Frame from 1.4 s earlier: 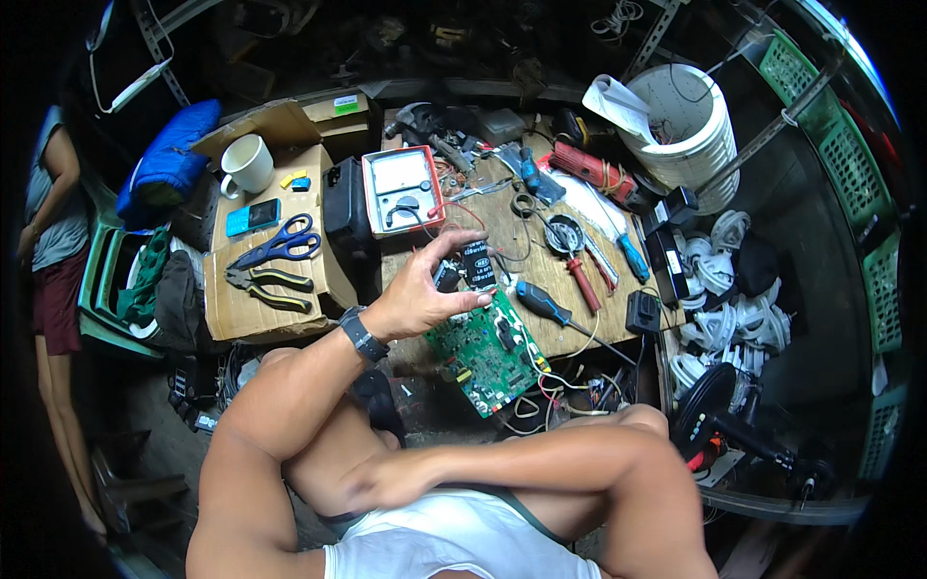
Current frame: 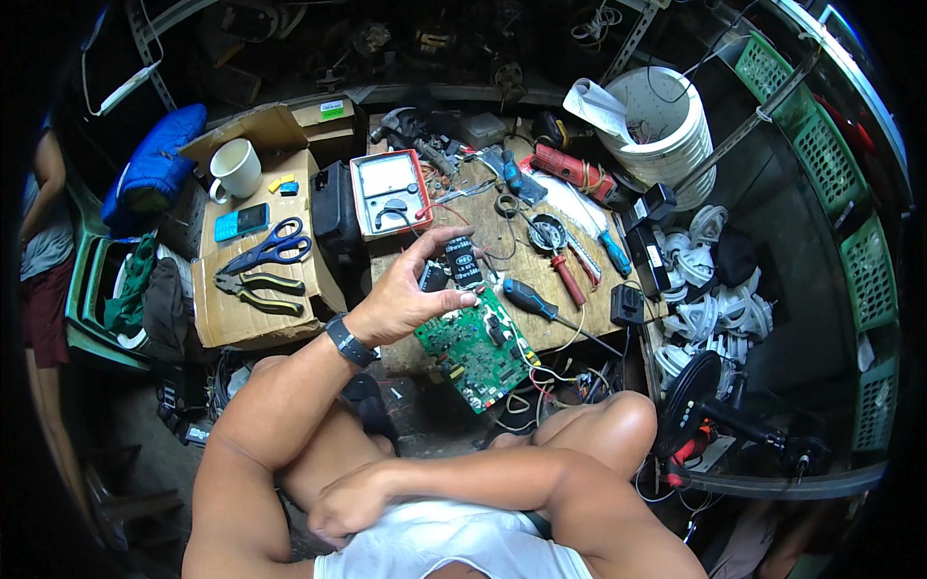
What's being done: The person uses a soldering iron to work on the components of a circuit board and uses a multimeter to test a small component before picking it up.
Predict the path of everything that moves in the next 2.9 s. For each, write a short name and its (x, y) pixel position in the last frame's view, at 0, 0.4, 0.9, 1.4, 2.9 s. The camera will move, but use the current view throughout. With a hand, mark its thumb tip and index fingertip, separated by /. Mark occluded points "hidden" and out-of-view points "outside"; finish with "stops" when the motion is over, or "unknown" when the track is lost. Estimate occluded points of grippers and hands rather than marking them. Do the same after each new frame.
right hand: (338, 542)/(336, 540) (386, 514)/(381, 500) (480, 389)/(484, 380) (478, 296)/(478, 269) (476, 296)/(481, 272)

